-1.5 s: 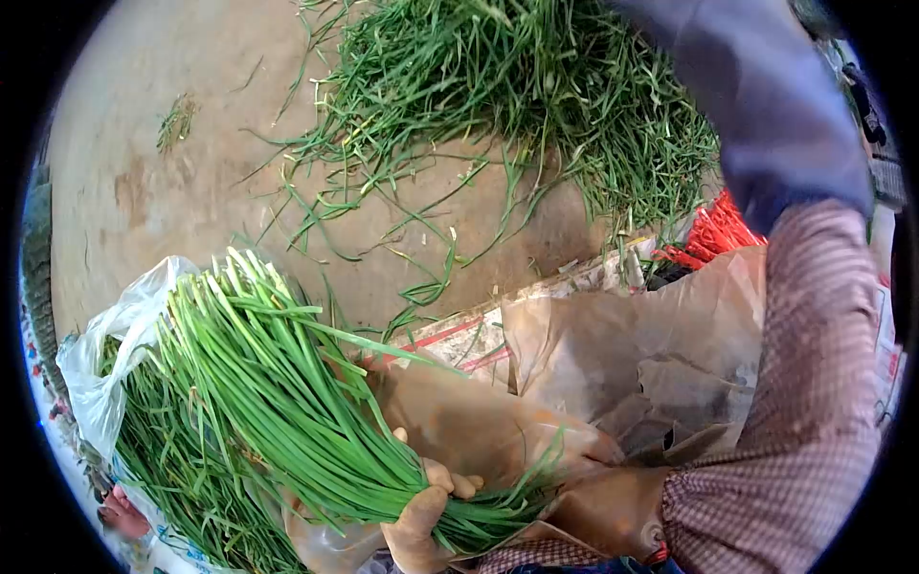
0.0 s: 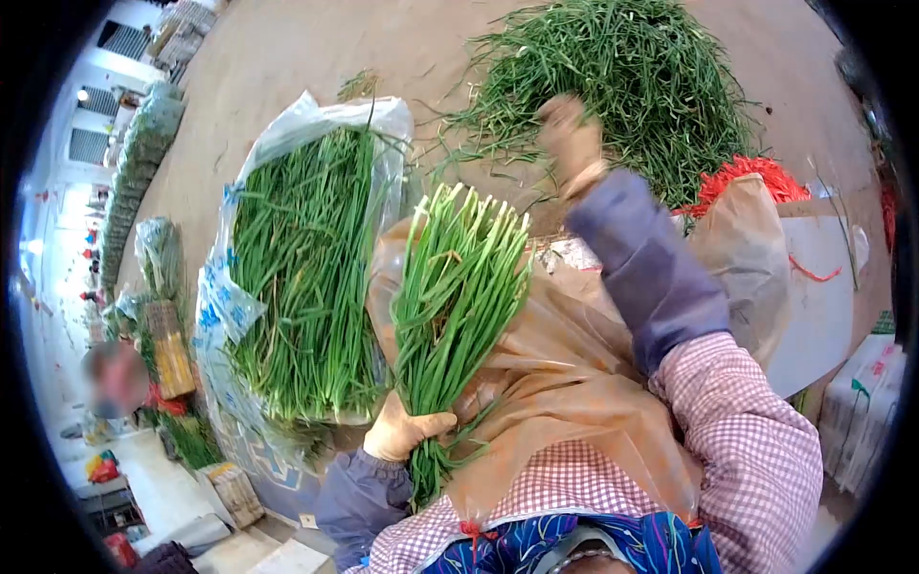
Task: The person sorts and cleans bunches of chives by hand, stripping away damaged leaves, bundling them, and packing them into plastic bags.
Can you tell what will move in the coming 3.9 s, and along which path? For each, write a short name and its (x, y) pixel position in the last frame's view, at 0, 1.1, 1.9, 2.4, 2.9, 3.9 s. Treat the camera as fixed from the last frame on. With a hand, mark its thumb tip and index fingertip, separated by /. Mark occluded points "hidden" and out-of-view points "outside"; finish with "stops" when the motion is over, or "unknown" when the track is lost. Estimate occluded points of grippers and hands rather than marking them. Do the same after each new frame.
bunch of green chives: (448, 316) (460, 329) (480, 331) stops
right hand: (527, 118)/(528, 117) (610, 105)/(610, 85) (650, 146)/(633, 143) (532, 181)/(531, 176) (484, 221)/(484, 221) (578, 177)/(576, 168)

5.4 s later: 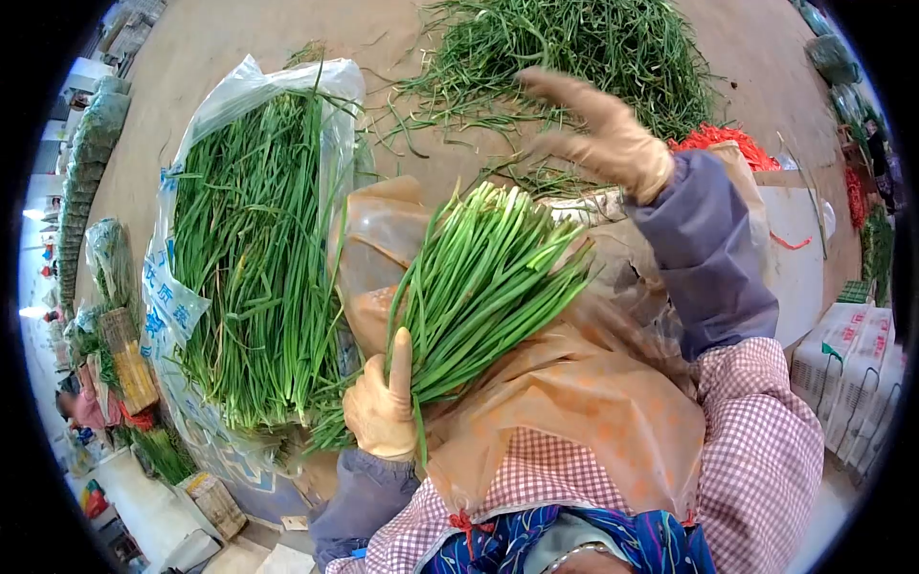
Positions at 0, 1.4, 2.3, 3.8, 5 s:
bunch of green chives: (467, 304) (472, 303) (472, 314) (484, 324) (491, 320)
left hand: (392, 382)/(399, 331) (433, 392)/(382, 335) (405, 403)/(395, 337) stops
right hand: (538, 147)/(524, 94) (549, 189)/(544, 152) (502, 215)/(503, 201) (520, 243)/(502, 199) (556, 153)/(547, 143)

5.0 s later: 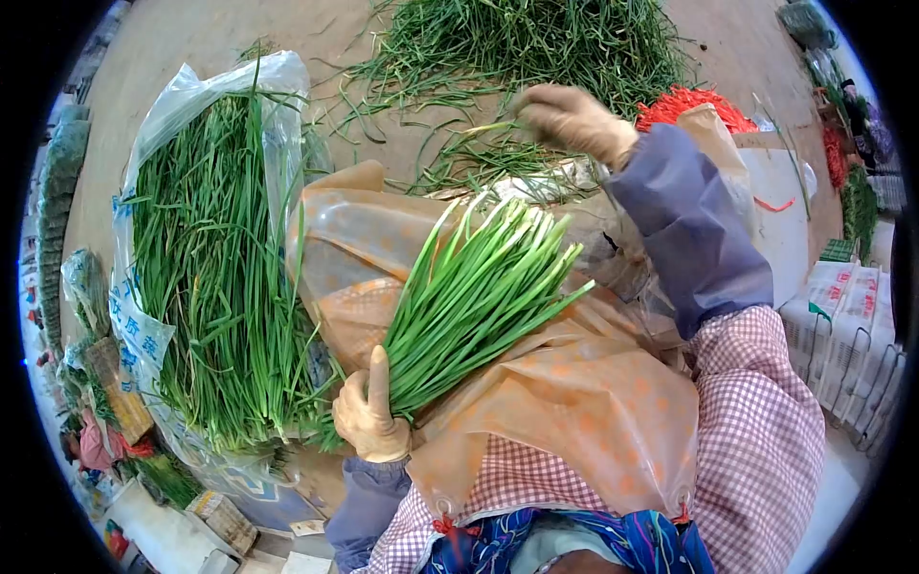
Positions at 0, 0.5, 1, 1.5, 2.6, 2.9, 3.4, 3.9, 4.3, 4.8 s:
bunch of green chives: (459, 313) (455, 314) (447, 309) (438, 307) (440, 318) (441, 316) (414, 311) (415, 317) (421, 314) (414, 310)
left hand: (384, 402)/(377, 348) (383, 400)/(377, 349) (389, 395)/(352, 349) (418, 414)/(410, 374) (421, 419)/(404, 374) (418, 431)/(410, 385) (426, 431)/(419, 387) stops
right hand: (516, 125)/(505, 116) (484, 124)/(481, 120) (443, 174)/(451, 186) (542, 97)/(533, 78) (406, 198)/(387, 188) (559, 77)/(562, 71) (487, 291)/(487, 270) (447, 245)/(452, 231) (564, 100)/(563, 90) (529, 180)/(514, 194)

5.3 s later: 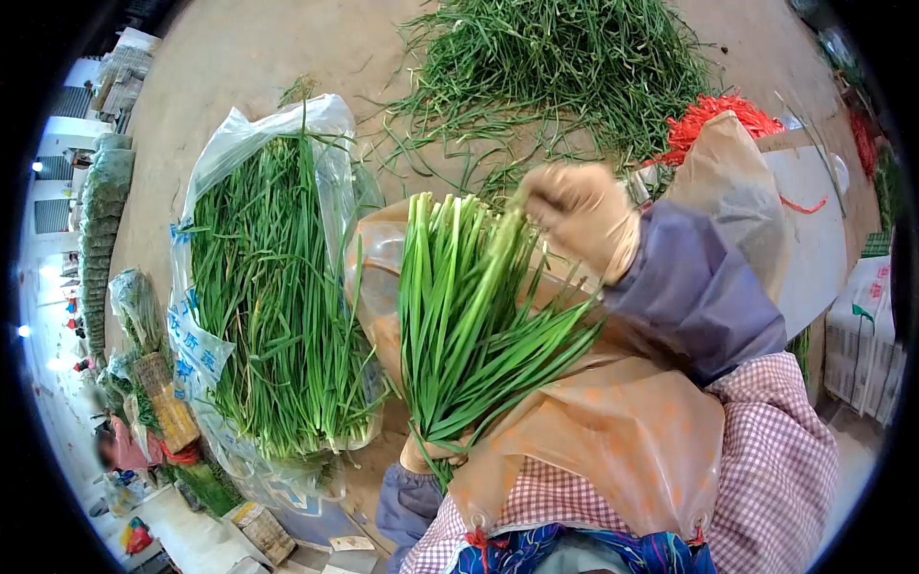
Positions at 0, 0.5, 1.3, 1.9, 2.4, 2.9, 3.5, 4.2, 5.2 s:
bunch of green chives: (467, 333) (466, 333) (461, 333) (452, 333) (440, 332) (455, 330) stops
left hand: (477, 432)/(472, 394) (479, 426)/(474, 389) (478, 426)/(473, 390) (475, 431)/(470, 396) (476, 435)/(474, 402) (464, 440)/(463, 419) (469, 437)/(463, 424) (473, 431)/(469, 414) (470, 434)/(467, 413)
right hand: (526, 192)/(523, 186) (517, 203)/(502, 169) (581, 95)/(579, 83) (497, 154)/(497, 162) (445, 252)/(429, 225) (476, 272)/(467, 257) (564, 119)/(559, 104) (499, 200)/(494, 179) (547, 127)/(542, 130)

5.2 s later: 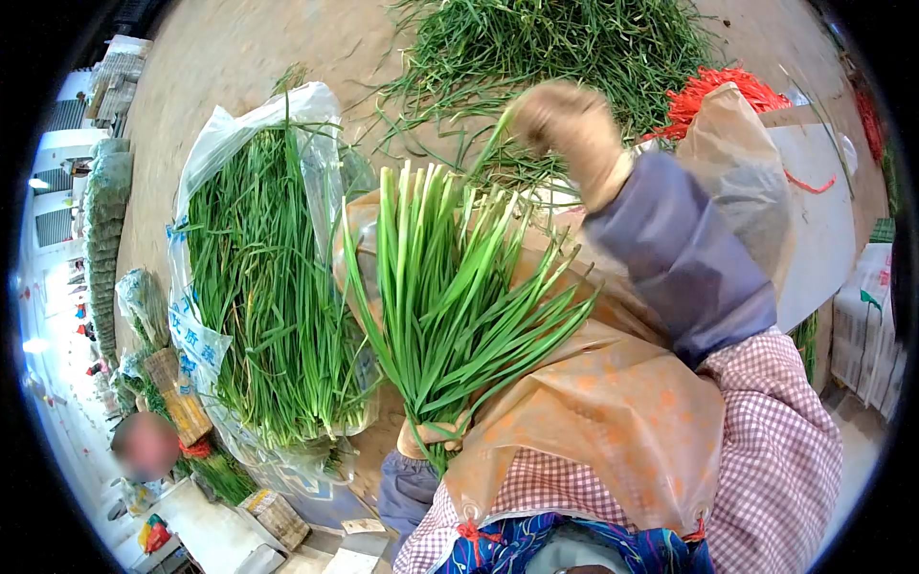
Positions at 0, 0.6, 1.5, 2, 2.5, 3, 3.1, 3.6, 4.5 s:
bunch of green chives: (445, 313) (438, 314) (456, 80) (498, 300) (496, 328) (537, 306) (535, 306) (519, 303) (525, 311)
left hand: (464, 419)/(461, 398) (464, 419)/(463, 395) (321, 193)/(342, 63) (456, 420)/(417, 359) (422, 368)/(379, 248) (507, 297)/(515, 257) (497, 290)/(511, 264) (485, 273)/(495, 272) (484, 278)/(485, 262)
right hand: (528, 102)/(523, 105) (469, 262)/(466, 222) (570, 292)/(533, 291) (505, 180)/(444, 208) (510, 170)/(432, 225) (613, 149)/(529, 172) (651, 166)/(559, 179) (532, 225)/(511, 178) (541, 230)/(525, 188)

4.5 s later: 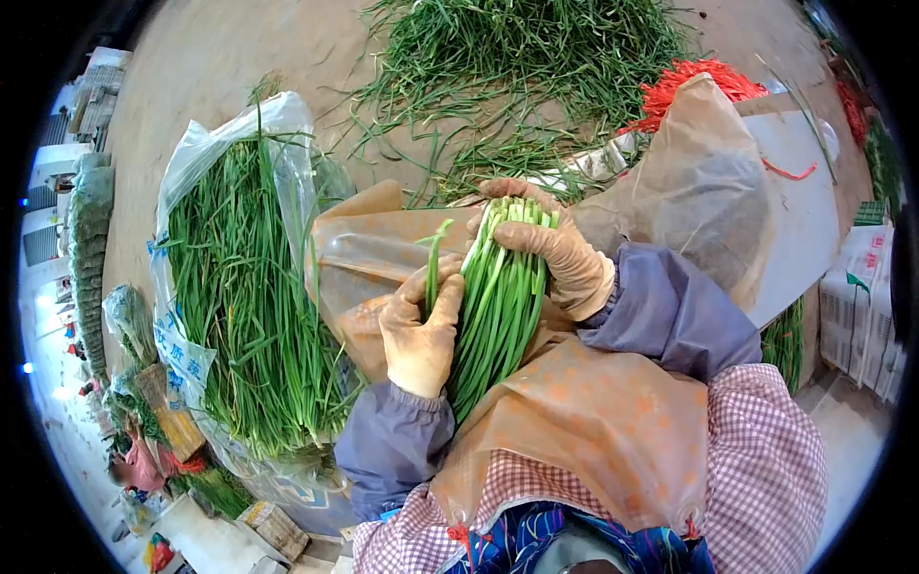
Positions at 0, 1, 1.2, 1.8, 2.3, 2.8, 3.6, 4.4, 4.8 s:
bunch of green chives: (495, 313) (498, 322) (497, 326) (501, 320) (603, 278) hidden hidden hidden hidden
left hand: (454, 281)/(455, 265) (455, 287)/(453, 278) (451, 276)/(452, 270) (453, 300)/(456, 277) (511, 279)/(502, 210) (613, 288)/(620, 272) (418, 382)/(425, 355) (275, 463)/(272, 455) (265, 463)/(262, 450)
right hand: (506, 232)/(491, 190) (512, 238)/(502, 208) (509, 246)/(501, 214) (504, 248)/(494, 225) (609, 138)/(600, 112) unknown

